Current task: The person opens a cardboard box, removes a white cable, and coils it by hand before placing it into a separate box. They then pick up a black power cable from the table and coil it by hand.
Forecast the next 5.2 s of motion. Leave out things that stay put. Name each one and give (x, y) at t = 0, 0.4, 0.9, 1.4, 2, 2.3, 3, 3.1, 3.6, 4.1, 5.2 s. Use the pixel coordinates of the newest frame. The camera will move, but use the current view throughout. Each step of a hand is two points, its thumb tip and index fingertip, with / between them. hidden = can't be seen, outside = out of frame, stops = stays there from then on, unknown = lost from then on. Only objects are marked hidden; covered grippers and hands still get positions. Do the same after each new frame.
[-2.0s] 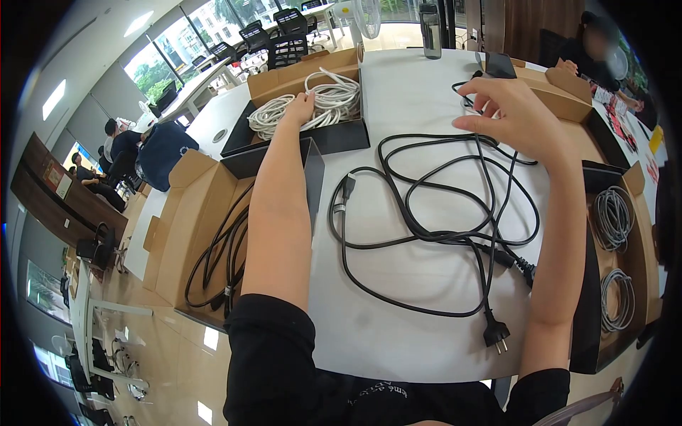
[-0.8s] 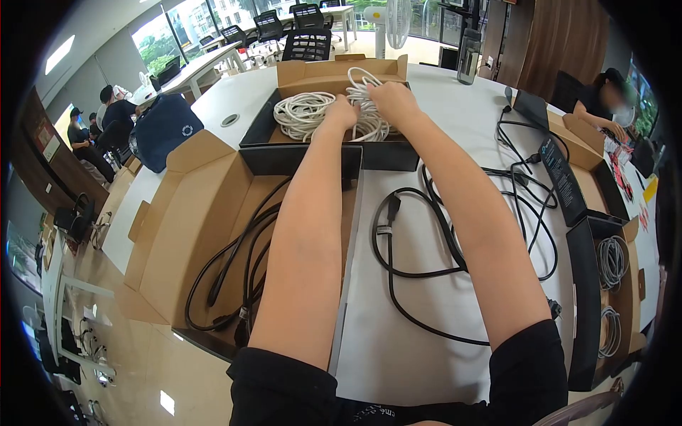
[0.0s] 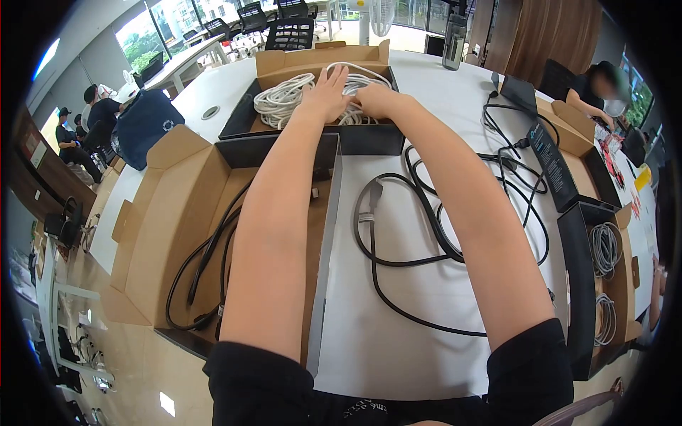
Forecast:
coiled white cable: (357, 94) (363, 93) (359, 89) (370, 97) (470, 291) stops
thick black power cable: (501, 202) (501, 202) (501, 202) (501, 202) (501, 202) (501, 202) (501, 202) (522, 216) (531, 275) stops
thick black power cable: (405, 259) (405, 259) (405, 259) (405, 259) (405, 259) (405, 259) (460, 206) (475, 193) (442, 141) (418, 161) (448, 196)
left hand: (345, 96)/(337, 71) (344, 93)/(328, 85) (346, 93)/(324, 81) (348, 86)/(334, 68) (487, 232)/(468, 212) (485, 271)/(458, 224) (480, 270)/(458, 257) (488, 251)/(460, 238) (432, 180)/(418, 201) (383, 169)/(381, 186) (419, 179)/(401, 181)
right hand: (362, 108)/(358, 107) (349, 97)/(353, 103) (344, 118)/(346, 103) (424, 86)/(424, 77) (497, 275)/(500, 242) (511, 253)/(511, 247) (540, 216)/(532, 216) (554, 207)/(535, 204) (547, 219)/(580, 192) (519, 247)/(549, 211) (439, 300)/(467, 274)

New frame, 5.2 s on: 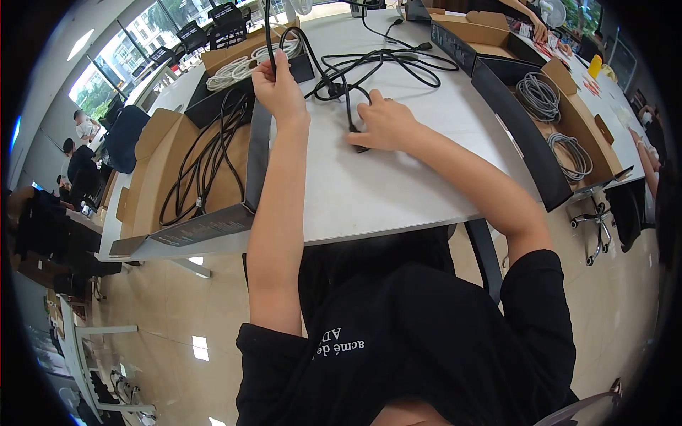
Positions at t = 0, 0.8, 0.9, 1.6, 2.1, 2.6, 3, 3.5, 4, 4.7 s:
thick black power cable: (384, 72) (401, 45) (402, 44) (418, 44) (401, 45) (366, 66) (356, 67) (452, 44) (463, 41) (450, 45)
thick black power cable: (309, 59) (309, 79) (326, 82) (376, 89) (376, 89) (376, 89) (376, 89) (376, 89) (376, 100) (368, 98)
thin black power cable: (386, 34) (326, 41) (294, 39) (275, 34) stops
left hand: (279, 51)/(277, 61) (254, 63)/(231, 85) (275, 54)/(218, 81) (380, 79)/(352, 47) (364, 65)/(342, 38) (308, 49)/(316, 45) (304, 46)/(317, 39) (408, 98)/(384, 69) (357, 88)/(355, 64) (348, 74)/(359, 69)
right hand: (353, 141)/(374, 121) (457, 41)/(461, 39) (465, 35)/(470, 34) (470, 30)/(467, 28) (432, 36)/(426, 28) (378, 120)/(374, 69) (383, 97)/(384, 63) (438, 32)/(435, 43) (456, 16)/(452, 34) (410, 42)/(403, 54)

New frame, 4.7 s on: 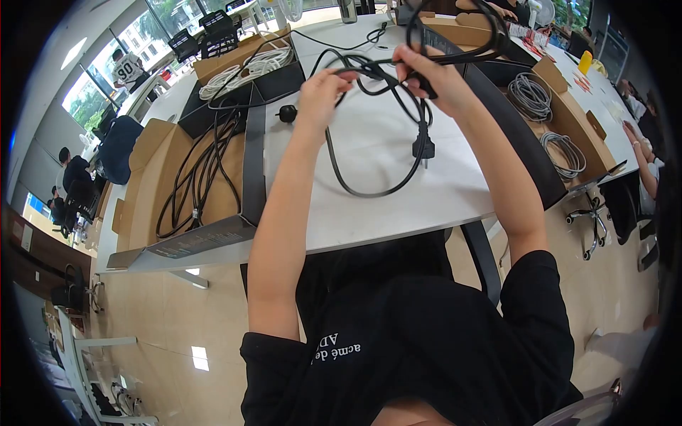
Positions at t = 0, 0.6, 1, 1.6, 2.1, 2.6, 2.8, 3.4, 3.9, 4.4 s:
thick black power cable: (442, 51) (445, 58) (445, 55) (483, 57) (527, 52) (491, 55) (485, 60) (500, 50) (464, 50) (407, 55)
thick black power cable: (362, 106) (372, 123) (375, 139) (374, 124) (353, 55) (376, 99) (374, 107) (342, 104) (362, 137) (362, 137)
left hand: (341, 82)/(351, 77) (351, 81)/(355, 101) (370, 94)/(366, 108) (328, 57)/(311, 97) (279, 57)/(287, 89) (336, 83)/(311, 59) (374, 118)/(378, 101) (328, 86)/(332, 82) (392, 111)/(357, 55) (304, 56)/(312, 69)
right hand: (402, 48)/(396, 61) (408, 52)/(407, 77) (424, 42)/(423, 79) (494, 30)/(482, 68) (566, 44)/(549, 57) (501, 29)/(488, 58) (490, 30)/(477, 64) (509, 25)/(489, 38) (481, 21)/(459, 38) (387, 86)/(385, 43)

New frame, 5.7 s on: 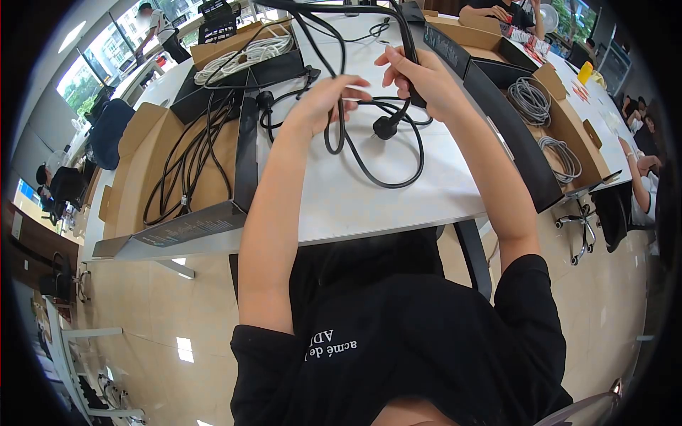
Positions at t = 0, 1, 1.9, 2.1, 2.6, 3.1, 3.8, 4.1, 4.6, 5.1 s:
thick black power cable: (346, 37) (341, 51) (312, 64) (309, 64) (283, 70) (314, 54) (412, 87) (433, 65) (494, 17) (467, 42)
left hand: (356, 79)/(366, 86) (392, 113)/(386, 114) (369, 75)/(371, 78) (367, 69)/(371, 71) (338, 54)/(360, 53) (296, 17)/(330, 22) (301, 21)/(300, 33) (341, 21)/(349, 46) (461, 69)/(448, 49) (467, 79)/(470, 55)
right hand: (387, 51)/(378, 66) (383, 71)/(375, 68) (377, 106)/(379, 109) (380, 113)/(385, 112) (350, 125)/(360, 103) (380, 100)/(385, 88) (456, 147)/(429, 120) (466, 88)/(449, 80) (494, 5)/(495, 7) (459, 58)/(468, 63)

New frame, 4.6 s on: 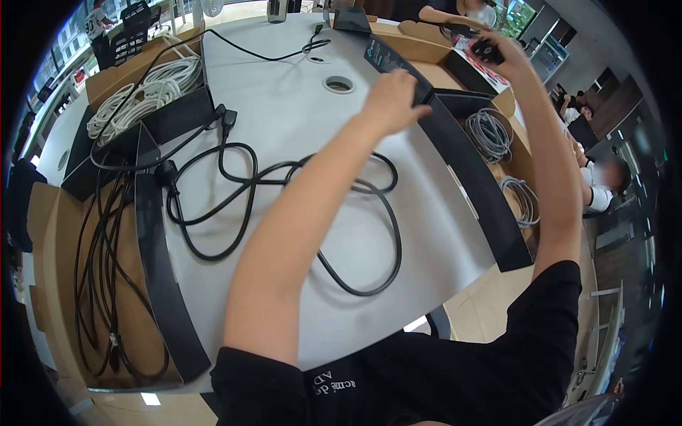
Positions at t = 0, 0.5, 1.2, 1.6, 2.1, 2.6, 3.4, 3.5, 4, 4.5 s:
thick black power cable: (476, 45) (424, 63) (456, 89) stops
thick black power cable: (277, 197) (277, 197) (277, 197) (295, 189) (340, 203) (331, 219) (339, 241) (341, 246) (333, 228) (340, 246)
left hand: (427, 111)/(411, 80) (428, 117)/(435, 88) (315, 113)/(314, 103) (234, 170)/(204, 170) (275, 177)/(235, 148) (240, 171)/(221, 139) (200, 124)/(208, 125) (172, 124)/(188, 118) (116, 143)/(121, 166) (57, 183)/(76, 219)
right hand: (479, 30)/(477, 31) (411, 82)/(419, 86) (320, 110)/(328, 107) (341, 200)/(339, 179) (340, 179)/(348, 177) (320, 228)/(291, 209) (320, 257)/(289, 238) (372, 287)/(303, 243) (345, 193)/(341, 152) (340, 182)/(361, 106)

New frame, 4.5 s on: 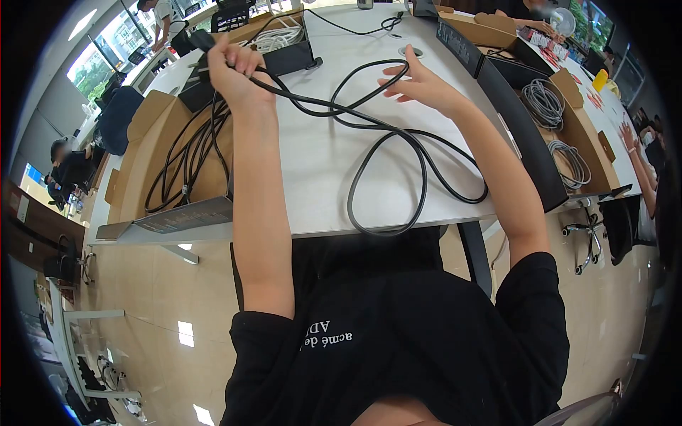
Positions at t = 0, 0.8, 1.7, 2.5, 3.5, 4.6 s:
thick black power cable: (384, 128) (322, 95) (311, 150) (423, 231) (354, 177) (368, 176)
left hand: (222, 38)/(224, 58) (58, 324)/(83, 333) (97, 365)/(100, 359) (57, 150)/(65, 162) (344, 50)/(344, 55) (278, 43)/(282, 51)
right hand: (385, 83)/(409, 50) (379, 83)/(370, 60) (462, 37)/(462, 36) (575, 31)/outside (363, 65)/(353, 35) (352, 180)/(350, 186)

